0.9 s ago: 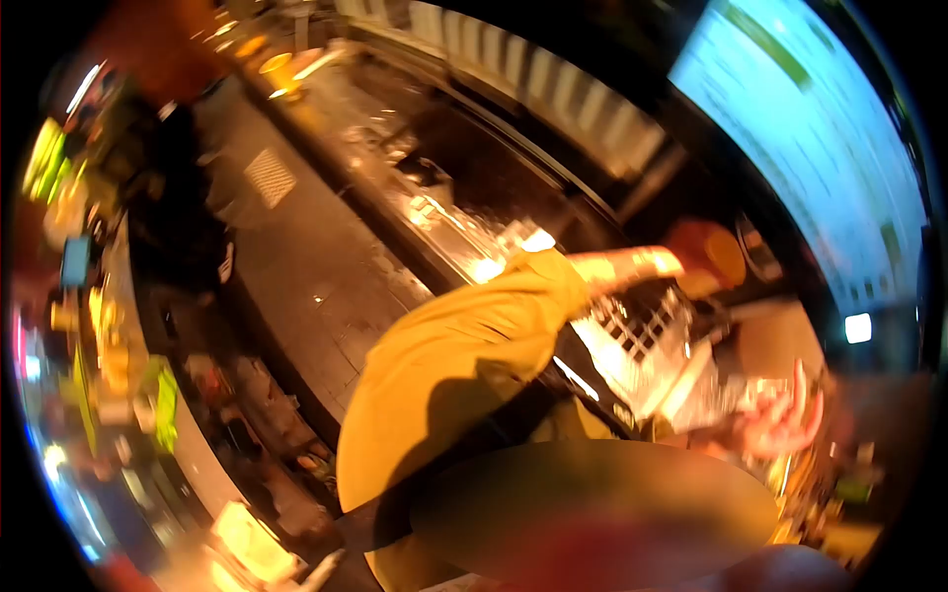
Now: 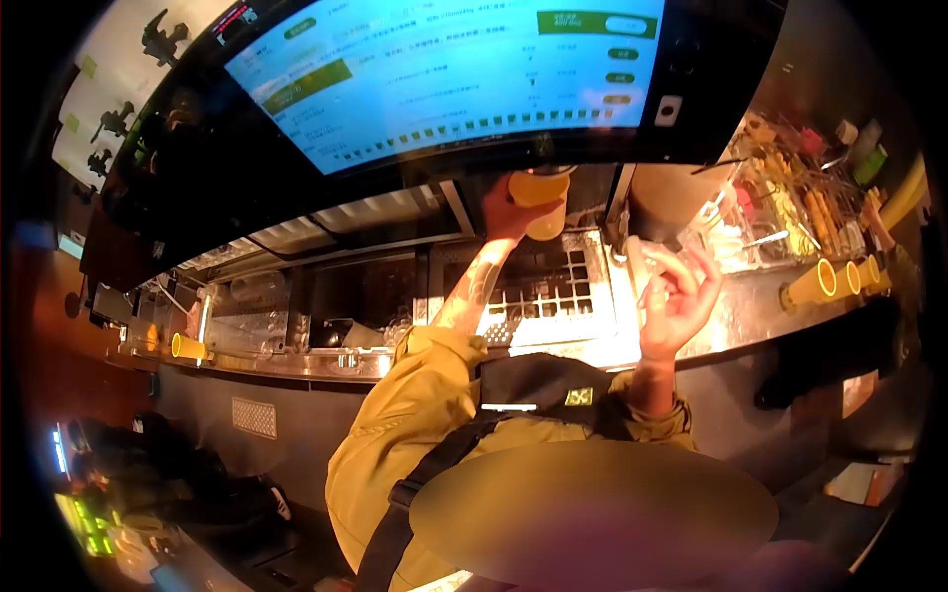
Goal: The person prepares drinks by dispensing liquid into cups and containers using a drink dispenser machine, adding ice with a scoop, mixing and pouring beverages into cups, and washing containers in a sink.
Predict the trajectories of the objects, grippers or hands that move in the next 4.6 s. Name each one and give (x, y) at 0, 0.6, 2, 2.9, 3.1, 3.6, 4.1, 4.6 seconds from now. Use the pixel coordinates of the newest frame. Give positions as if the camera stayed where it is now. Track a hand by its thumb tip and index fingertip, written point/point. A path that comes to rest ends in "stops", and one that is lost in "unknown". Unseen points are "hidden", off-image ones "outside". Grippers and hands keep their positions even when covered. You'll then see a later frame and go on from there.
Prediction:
yellow plastic cup: (539, 200) (406, 282) (247, 349) (227, 329) (228, 326) (237, 327) (217, 333) (169, 376)
metal ice scoop: hidden hidden (396, 280) (318, 288) (301, 300) (291, 296) (329, 295) hidden
left hand: (557, 201)/(533, 176) (443, 277)/(412, 259) (276, 353)/(251, 360) (282, 336)/(263, 329) (280, 329)/(265, 323) (288, 326)/(273, 320) (275, 335)/(256, 333) (241, 386)/(223, 389)
right hand: (653, 277)/(690, 244) (518, 314)/(518, 300) (406, 296)/(410, 289) (328, 286)/(340, 286) (311, 295)/(319, 284) (296, 288)/(304, 279) (340, 288)/(346, 290) (287, 328)/(288, 338)

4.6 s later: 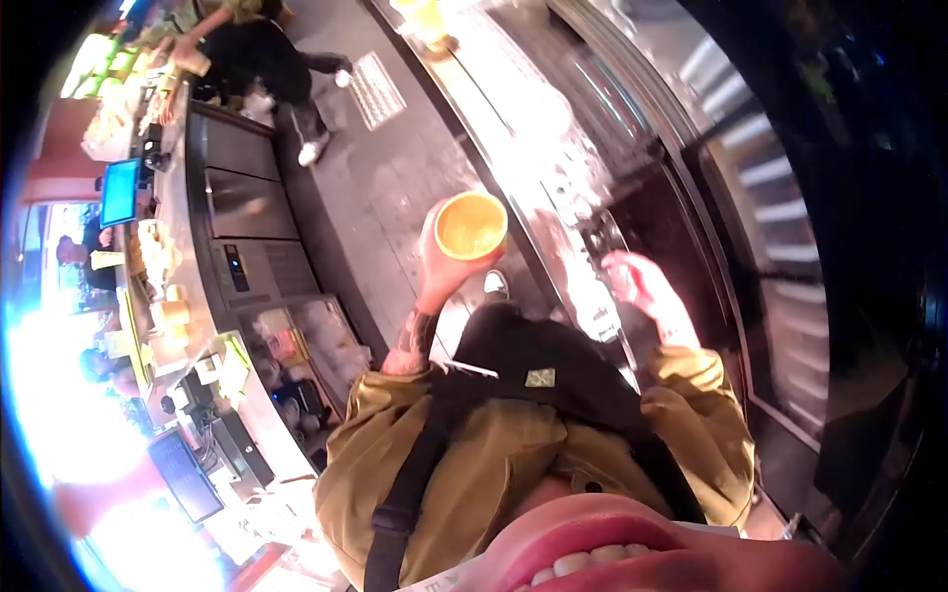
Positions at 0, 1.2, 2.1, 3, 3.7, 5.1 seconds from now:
yellow plastic cup: (471, 226) outside outside outside outside hidden
left hand: (501, 248)/(462, 200) (243, 11)/(230, 13) outside outside outside (531, 141)/(587, 112)
right hand: (617, 254)/(604, 263) (295, 6)/(300, 8) outside outside (250, 3)/(250, 4) (375, 468)/(375, 469)

